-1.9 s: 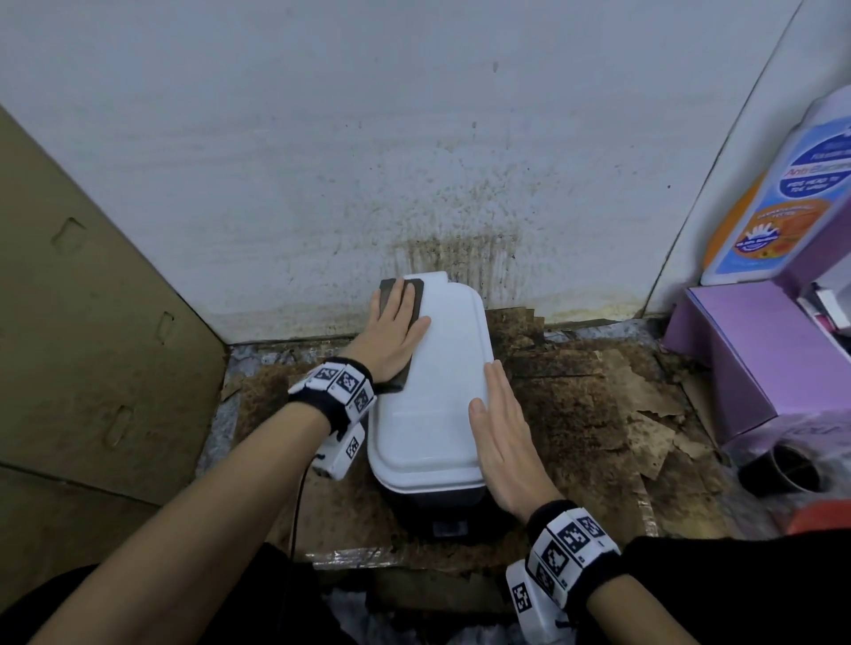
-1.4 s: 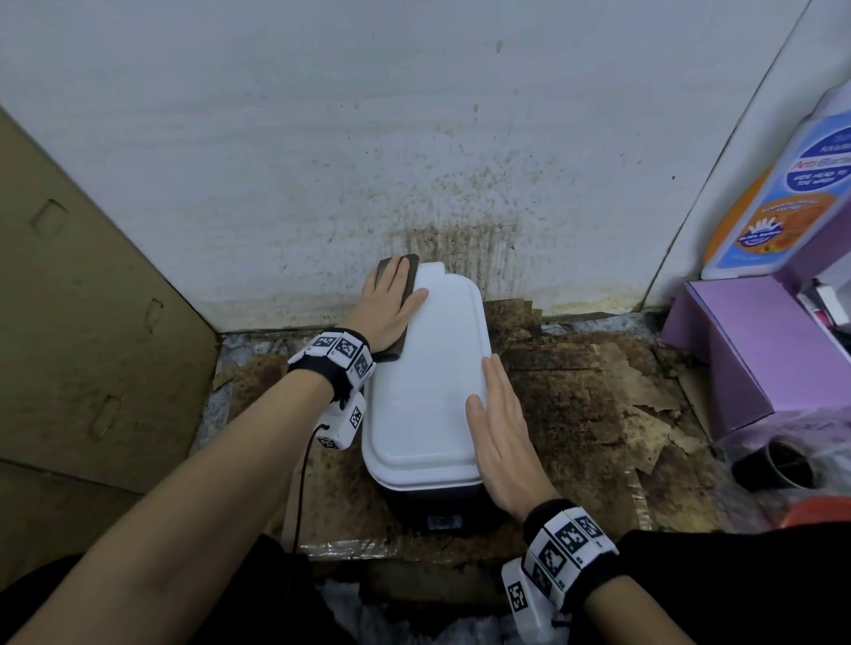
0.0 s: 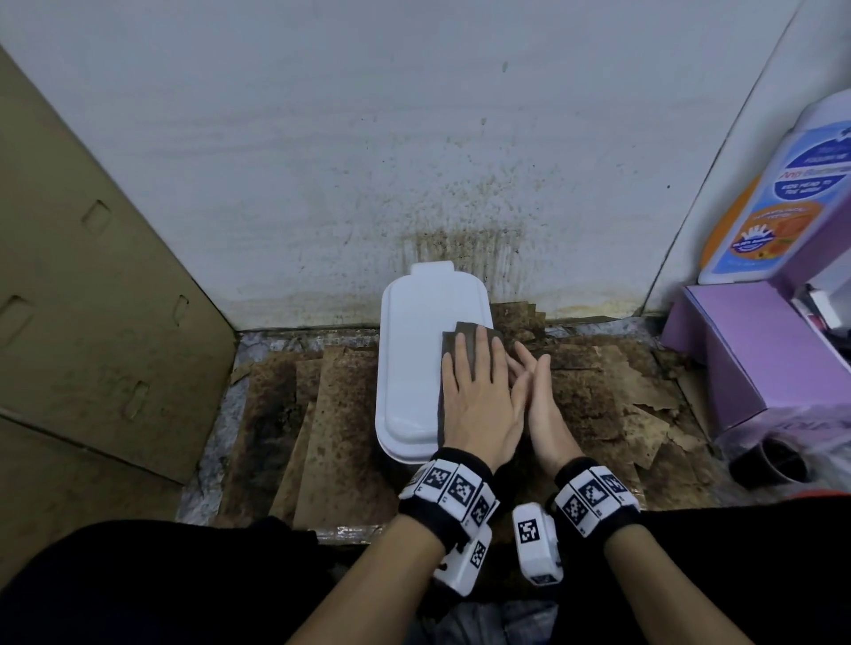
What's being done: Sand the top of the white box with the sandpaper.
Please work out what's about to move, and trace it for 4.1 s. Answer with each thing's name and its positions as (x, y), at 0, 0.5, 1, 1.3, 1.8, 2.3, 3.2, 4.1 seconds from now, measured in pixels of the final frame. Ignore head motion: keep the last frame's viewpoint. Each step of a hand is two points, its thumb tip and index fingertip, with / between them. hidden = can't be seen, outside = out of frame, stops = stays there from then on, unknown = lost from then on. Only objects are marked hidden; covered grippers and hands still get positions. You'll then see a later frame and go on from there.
folded dark sandpaper: (468, 356) (464, 382) (468, 366) (469, 366) (469, 365) (472, 367) (465, 363) (442, 361)
left hand: (524, 372)/(493, 340) (412, 367)/(415, 351) (406, 375)/(394, 342) (407, 376)/(393, 344) (411, 376)/(391, 341) (415, 378)/(389, 341) (383, 369)/(391, 346) (389, 384)/(380, 350)
right hand: (543, 350)/(515, 339) (476, 362)/(485, 333) (452, 383)/(480, 341) (453, 385)/(488, 340) (464, 377)/(482, 335) (477, 382)/(484, 342) (451, 396)/(460, 355) (415, 400)/(430, 355)

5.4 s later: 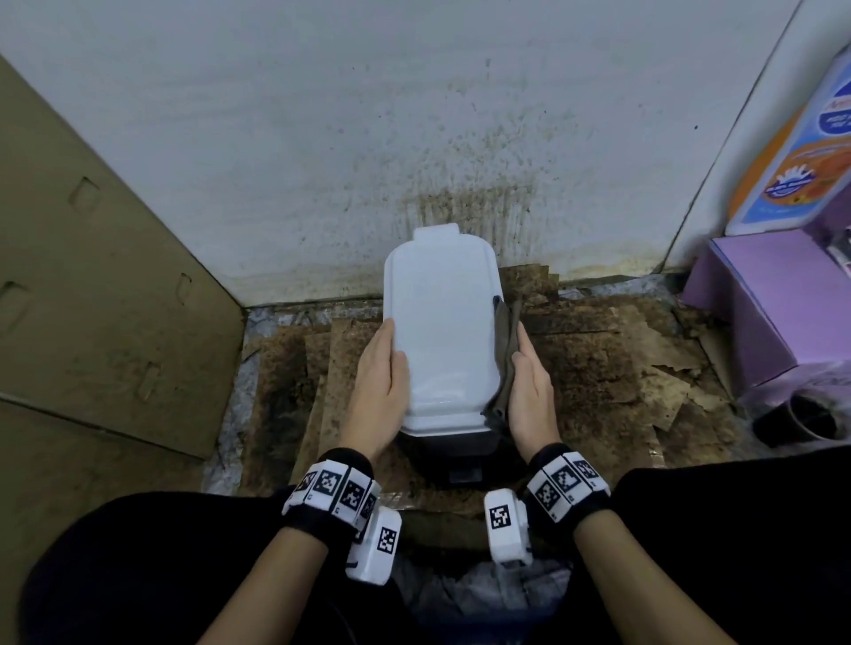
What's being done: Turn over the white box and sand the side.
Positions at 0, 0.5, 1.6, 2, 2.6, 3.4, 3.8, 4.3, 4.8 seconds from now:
white lidded plastic box: (444, 346) (428, 334) (389, 337) (382, 337) stops
folded dark sandpaper: (504, 356) (485, 355) (407, 346) (400, 361) (452, 389) (445, 393) (461, 406) (398, 367) (403, 375)
left hand: (401, 349)/(389, 320) (467, 335)/(451, 302) (378, 344)/(353, 301) (363, 346)/(336, 304) (349, 348)/(321, 307) (340, 350)/(317, 309) stops
right hand: (519, 351)/(516, 320) (490, 344)/(494, 318) (408, 364)/(413, 329) (406, 375)/(408, 343) (453, 395)/(463, 373) (449, 405)/(454, 380) (464, 407)/(477, 394) (394, 372)/(408, 348) (411, 386)/(416, 355)

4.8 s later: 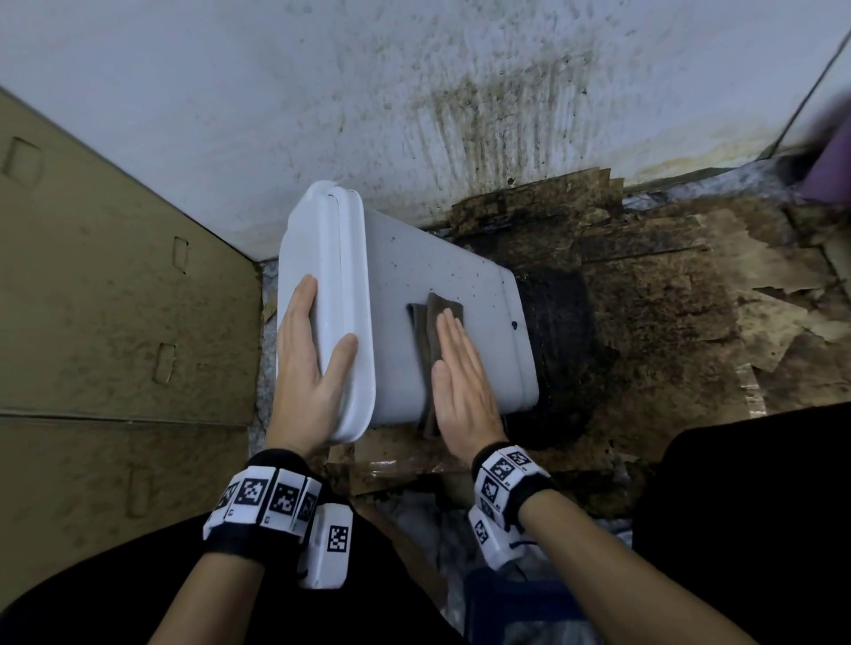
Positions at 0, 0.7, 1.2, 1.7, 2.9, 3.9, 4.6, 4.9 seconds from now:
folded dark sandpaper: (433, 346) (482, 346) (402, 323) (400, 261) (411, 280) (495, 295) (422, 333) (501, 350)
right hand: (444, 360)/(447, 319) (475, 358)/(490, 327) (398, 345)/(402, 295) (390, 272)/(397, 228) (397, 294)/(408, 248) (482, 300)/(499, 277) (420, 362)/(421, 318) (498, 366)/(508, 336)

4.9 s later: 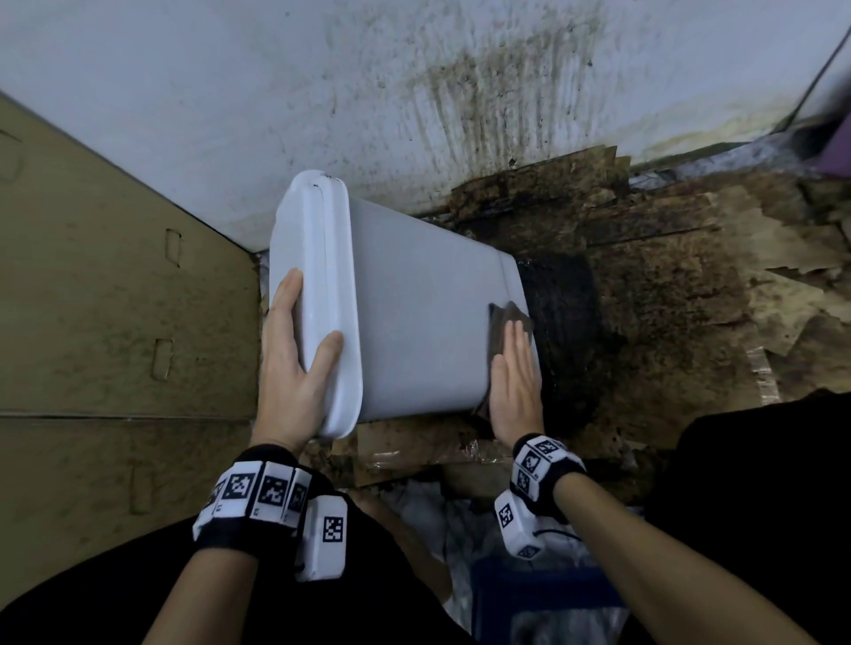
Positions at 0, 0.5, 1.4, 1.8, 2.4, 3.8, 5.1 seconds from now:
folded dark sandpaper: (505, 339) (501, 335) (419, 326) (502, 339) (487, 322) (458, 328) (471, 286)
left hand: (330, 329)/(293, 278) (346, 327)/(306, 274) (334, 330)/(298, 278) (339, 330)/(302, 278) (363, 320)/(323, 264) (386, 319)/(343, 256) (417, 307)/(372, 244)
right hand: (502, 356)/(512, 324) (482, 350)/(503, 324) (428, 352)/(429, 306) (501, 347)/(520, 322) (471, 338)/(498, 312) (465, 342)/(466, 302) (489, 284)/(473, 254)

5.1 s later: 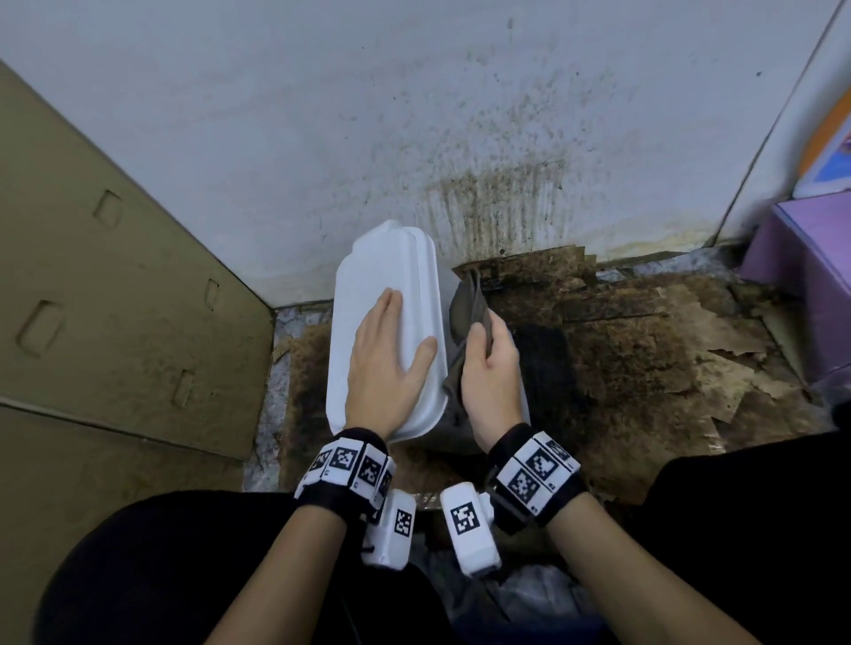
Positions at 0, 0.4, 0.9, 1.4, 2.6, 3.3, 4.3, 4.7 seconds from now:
white lidded plastic box: (410, 340) (429, 334) (473, 341) (474, 340) (481, 352) (479, 349) (492, 342) (485, 343)
folded dark sandpaper: (467, 326) (484, 311) (536, 313) (538, 313) (560, 287) (567, 255) (622, 273) (576, 221)
left hand: (427, 337)/(395, 292) (448, 315)/(449, 281) (436, 338)/(404, 326) (453, 336)/(423, 355) (425, 360)/(399, 374) (444, 379)/(399, 373) (403, 333)/(367, 321) (427, 361)/(364, 340)
right hand: (480, 325)/(470, 303) (480, 320)/(491, 286) (494, 337)/(538, 283) (494, 344)/(549, 295) (520, 295)/(587, 272) (526, 269)/(564, 230) (619, 280)/(631, 265) (585, 223)/(576, 206)

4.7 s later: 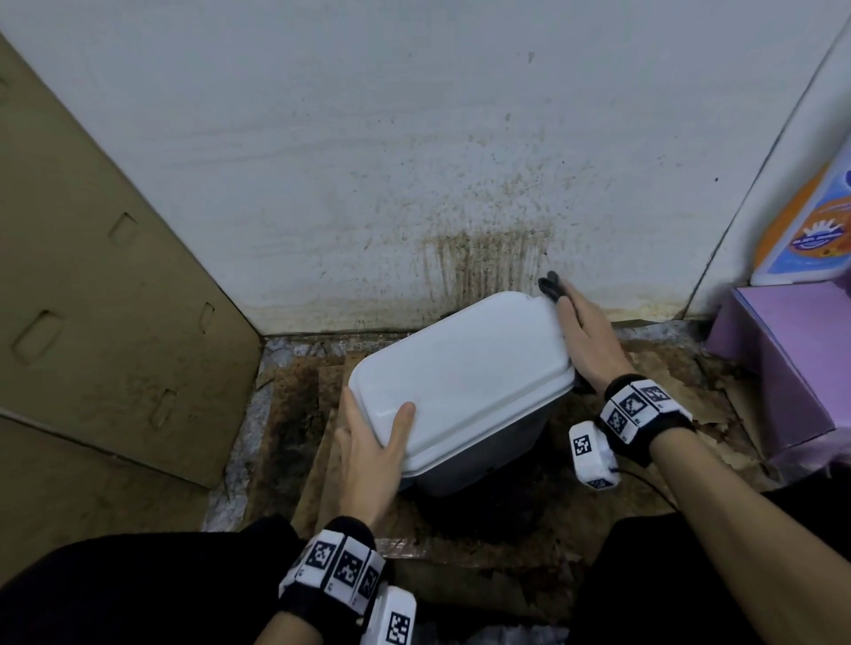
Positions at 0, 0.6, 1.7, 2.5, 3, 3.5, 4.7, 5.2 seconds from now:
white lidded plastic box: (463, 392) (468, 395) (398, 396) (384, 387) (370, 382) (376, 375) stops
folded dark sandpaper: (553, 290) (572, 321) (487, 337) (422, 341) (403, 332) (395, 331) (393, 334) (473, 386)
left hand: (407, 405)/(350, 379) (397, 388)/(352, 359) (459, 334)/(452, 297) (400, 324)/(404, 290) (370, 317)/(375, 287) (367, 311)/(374, 284) (358, 312)/(370, 289) (353, 309)/(367, 287)
right hand: (560, 293)/(554, 276) (561, 323)/(574, 295) (493, 335)/(473, 326) (432, 338)/(434, 321) (394, 365)/(398, 330) (395, 351)/(404, 316) (391, 354)/(394, 316) (476, 398)/(485, 371)

